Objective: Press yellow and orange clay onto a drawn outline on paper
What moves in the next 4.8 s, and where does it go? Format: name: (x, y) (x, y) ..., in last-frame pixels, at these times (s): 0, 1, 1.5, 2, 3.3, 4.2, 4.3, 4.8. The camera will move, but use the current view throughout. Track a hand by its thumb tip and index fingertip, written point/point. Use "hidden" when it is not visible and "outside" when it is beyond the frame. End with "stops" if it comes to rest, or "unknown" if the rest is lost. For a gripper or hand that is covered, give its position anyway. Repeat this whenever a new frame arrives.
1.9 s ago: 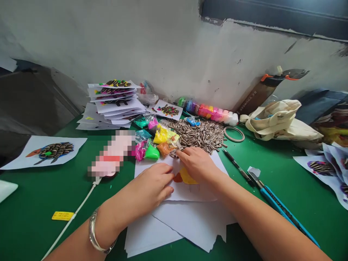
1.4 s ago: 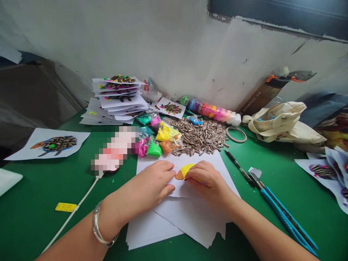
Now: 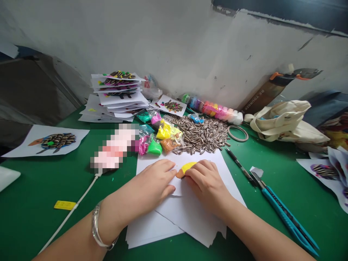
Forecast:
striped sunflower seed: hidden (179, 180) (178, 181) (180, 162) hidden hidden hidden hidden
left hand: (174, 185)/(180, 181) (175, 186)/(180, 180) (174, 186)/(181, 180) (171, 181)/(178, 177) (169, 180)/(177, 173) (168, 181)/(178, 171) stops
right hand: (189, 175)/(184, 178) (185, 177)/(182, 179) (183, 177)/(181, 180) (184, 160)/(183, 166) (178, 165)/(177, 171) (176, 168)/(179, 176) (176, 167)/(179, 176) (179, 164)/(178, 170)

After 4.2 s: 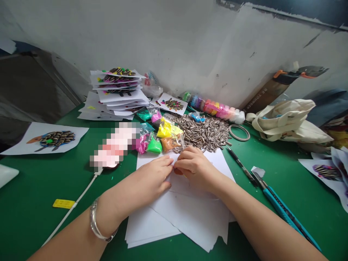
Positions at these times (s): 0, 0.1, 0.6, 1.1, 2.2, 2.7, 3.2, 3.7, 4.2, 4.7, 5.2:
left hand: (168, 180)/(179, 170) (168, 180)/(179, 169) (168, 181)/(178, 169) (169, 181)/(178, 169) (168, 179)/(180, 167) (168, 179)/(179, 167) (171, 181)/(180, 171) (172, 182)/(177, 176) (173, 182)/(179, 174) (175, 182)/(184, 173) (176, 182)/(183, 172)
right hand: (177, 167)/(179, 176) (177, 167)/(179, 176) (179, 163)/(178, 169) (180, 163)/(179, 170) (177, 166)/(180, 174) (176, 168)/(178, 175) (180, 164)/(179, 170) (180, 165)/(180, 172) (179, 165)/(180, 172) (190, 151)/(185, 154) (191, 152)/(185, 153)

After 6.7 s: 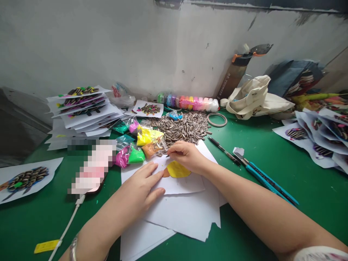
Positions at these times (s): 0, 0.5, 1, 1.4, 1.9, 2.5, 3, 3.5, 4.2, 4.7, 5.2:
left hand: (161, 186)/(166, 173) (162, 185)/(165, 171) (163, 184)/(168, 173) (164, 184)/(169, 172) (166, 180)/(166, 168) (165, 177)/(167, 167) (165, 176)/(165, 167) (164, 176)/(164, 165) (161, 168)/(161, 160) (164, 172)/(165, 165) (162, 173)/(164, 169)

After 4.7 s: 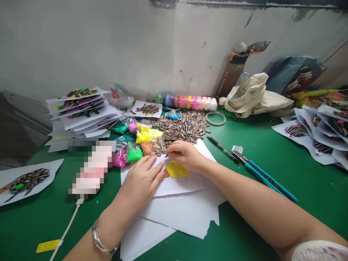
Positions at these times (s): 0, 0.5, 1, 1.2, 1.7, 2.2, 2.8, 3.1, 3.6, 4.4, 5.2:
left hand: (162, 172)/(164, 164) (161, 172)/(163, 169) (160, 172)/(165, 171) (161, 168)/(164, 169) (164, 168)/(168, 169) (165, 175)/(171, 171) (155, 165)/(158, 167) (160, 171)/(164, 173) (167, 174)/(175, 171) (168, 179)/(168, 166) (166, 180)/(168, 172)

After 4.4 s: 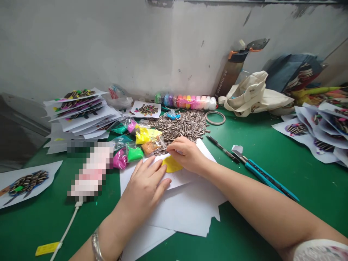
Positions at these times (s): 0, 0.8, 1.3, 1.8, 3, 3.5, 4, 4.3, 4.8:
left hand: (167, 180)/(167, 167) (165, 181)/(168, 173) (167, 186)/(173, 171) (168, 190)/(174, 175) (161, 180)/(165, 174) (158, 175)/(163, 176) (159, 182)/(164, 179) (160, 185)/(167, 176) (162, 192)/(168, 180)
right hand: (171, 150)/(167, 154) (173, 150)/(168, 155) (189, 155)/(186, 158) (190, 155)/(186, 159) (196, 168)/(186, 168) (182, 170)/(178, 156) (172, 194)/(164, 176) (183, 169)/(175, 158) (190, 153)/(187, 156)

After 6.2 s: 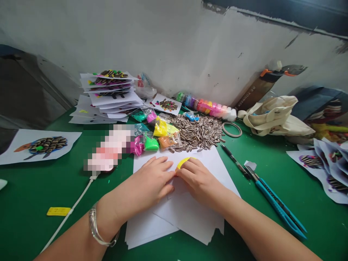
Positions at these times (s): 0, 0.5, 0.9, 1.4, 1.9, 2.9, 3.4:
left hand: (173, 185)/(176, 182) (172, 185)/(176, 182) (172, 186)/(176, 183) (172, 185)/(176, 183) (173, 184)/(178, 180) (173, 186)/(182, 175) (171, 182)/(179, 176)
right hand: (181, 174)/(178, 179) (181, 174)/(178, 178) (181, 174)/(178, 179) (181, 174)/(178, 180) (194, 159)/(190, 161) (193, 159)/(188, 161) (185, 173)/(177, 175)

